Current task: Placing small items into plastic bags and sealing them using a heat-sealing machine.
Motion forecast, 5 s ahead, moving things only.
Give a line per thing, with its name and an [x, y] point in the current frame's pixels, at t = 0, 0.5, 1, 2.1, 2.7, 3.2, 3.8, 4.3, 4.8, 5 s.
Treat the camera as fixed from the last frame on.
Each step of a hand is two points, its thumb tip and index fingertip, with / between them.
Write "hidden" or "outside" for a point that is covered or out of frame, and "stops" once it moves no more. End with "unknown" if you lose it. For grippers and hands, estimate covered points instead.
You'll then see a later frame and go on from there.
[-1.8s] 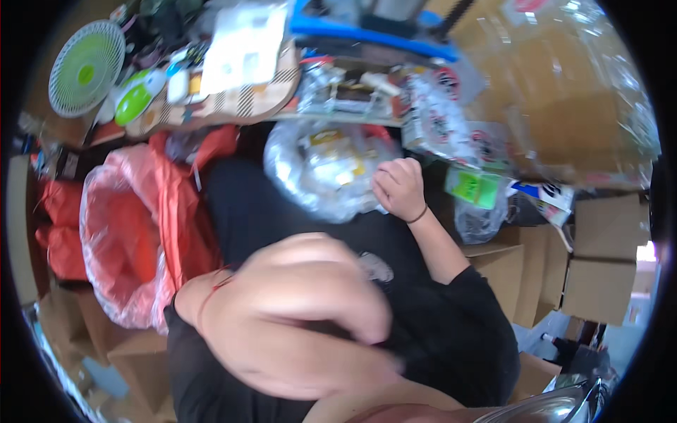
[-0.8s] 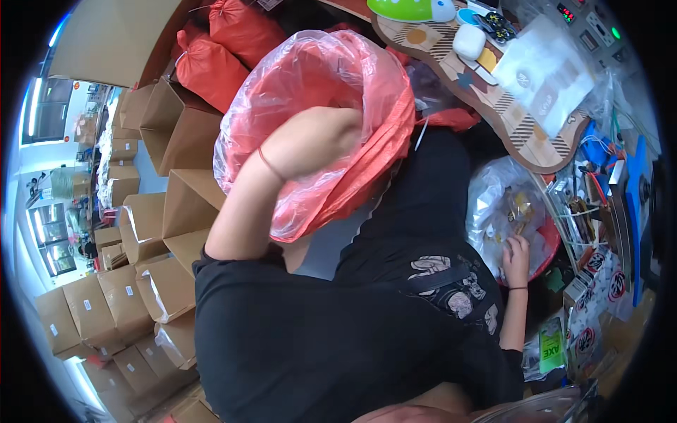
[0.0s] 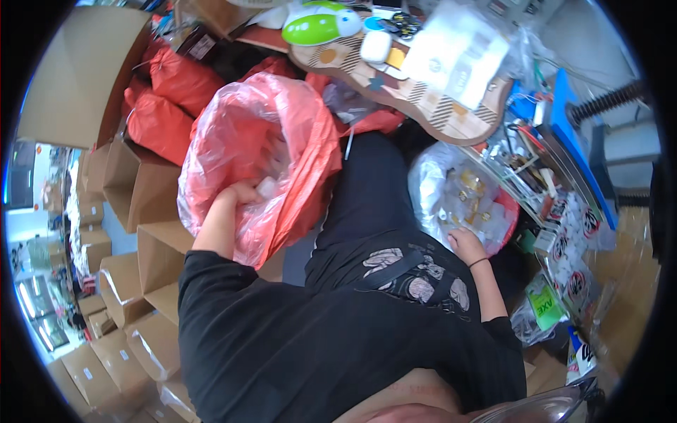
stack of gold-label pouches: [269, 186] [313, 123] [478, 267] [431, 79] [464, 51] [452, 71] [463, 69] stops
thin stack of translucent pouches: [457, 55] [457, 55] [457, 55] [457, 55] [474, 21] [477, 31] hidden hidden hidden hidden
clear gold-label pouch: hidden hidden hidden hidden hidden hidden [502, 201] [503, 244] [509, 211] [509, 211]
left hand: [263, 206]/[267, 192] [259, 142]/[265, 106] [448, 255]/[476, 222] [416, 69]/[404, 50] [450, 37]/[429, 14] [463, 82]/[463, 53] [486, 191]/[482, 191] [503, 241]/[506, 240] [499, 163]/[490, 140] [462, 120]/[472, 98]
right hand: [450, 238]/[450, 234] [448, 225]/[443, 215] [502, 265]/[484, 233] [549, 312]/[552, 310] [543, 321]/[545, 322] [556, 230]/[558, 220] [546, 219]/[543, 214] [561, 229]/[561, 220] [552, 237]/[560, 228] [559, 241]/[565, 236]

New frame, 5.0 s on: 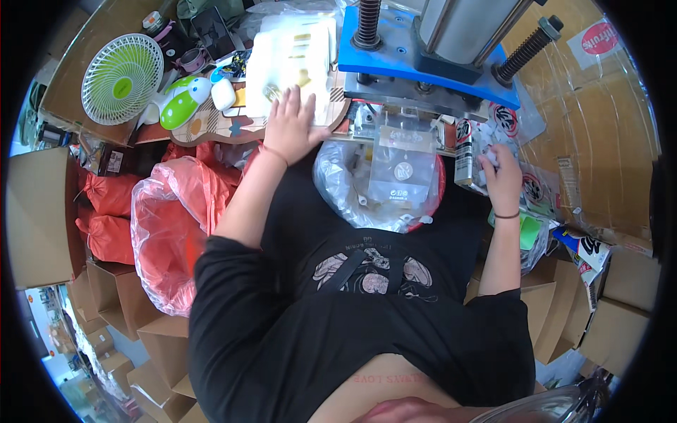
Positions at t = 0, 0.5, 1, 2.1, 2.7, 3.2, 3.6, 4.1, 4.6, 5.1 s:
clear gold-label pouch: [286, 82] [403, 165] [410, 176] hidden hidden hidden hidden hidden hidden hidden
clear gold-label pouch: hidden hidden hidden [409, 184] [429, 211] [403, 162] [403, 162] hidden hidden hidden
clear gold-label pouch: hidden hidden hidden hidden hidden hidden [328, 130] [415, 209] [404, 164] [404, 163]
white plastic spout: [490, 158] [416, 134] [421, 126] hidden hidden hidden hidden hidden hidden hidden
white plastic spout: hidden hidden hidden [422, 143] [451, 168] hidden hidden hidden hidden hidden
white plastic spout: hidden hidden hidden hidden hidden [485, 167] [484, 149] [435, 166] hidden hidden
white plastic spout: hidden hidden hidden hidden hidden hidden hidden hidden [485, 177] [488, 163]
left hand: [317, 114]/[310, 92] [380, 171]/[378, 176] [410, 174]/[416, 169] [396, 180]/[397, 182] [425, 203]/[430, 204] [358, 116]/[346, 103] [328, 145]/[326, 131] [413, 202]/[419, 201] [391, 139]/[387, 133] [323, 140]/[320, 134]
right hand: [489, 160]/[493, 152] [426, 142]/[422, 139] [482, 156]/[485, 142] [433, 139]/[430, 135] [459, 160]/[456, 153] [485, 173]/[484, 158] [476, 160]/[481, 149] [434, 160]/[434, 152] [488, 184]/[483, 169] [489, 173]/[488, 162]

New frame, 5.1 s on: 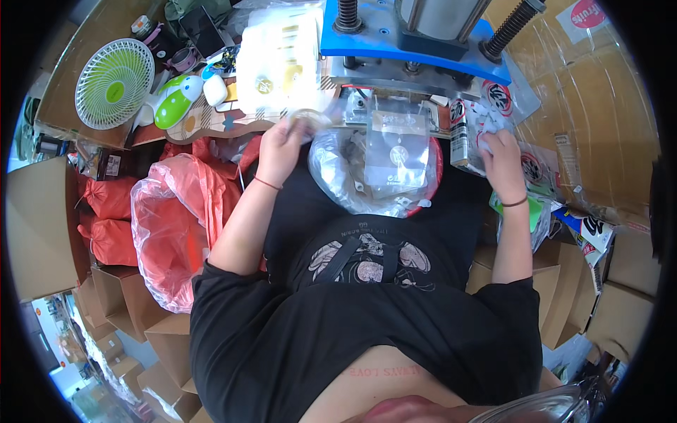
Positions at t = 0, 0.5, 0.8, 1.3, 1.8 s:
clear gold-label pouch: [312, 116] [414, 187] [403, 151] [391, 145] hidden
clear gold-label pouch: hidden hidden hidden [302, 111] [393, 151]
white plastic spout: [483, 143] [434, 146] [408, 99] hidden hidden
white plastic spout: hidden hidden hidden [492, 153] [406, 120]
left hand: [313, 129]/[310, 123] [407, 183]/[412, 184] [399, 150]/[406, 148] [305, 110]/[291, 92] [381, 165]/[381, 164]
right hand: [485, 153]/[483, 142] [442, 146]/[434, 131] [486, 162]/[490, 146] [493, 155]/[490, 148] [424, 125]/[418, 126]

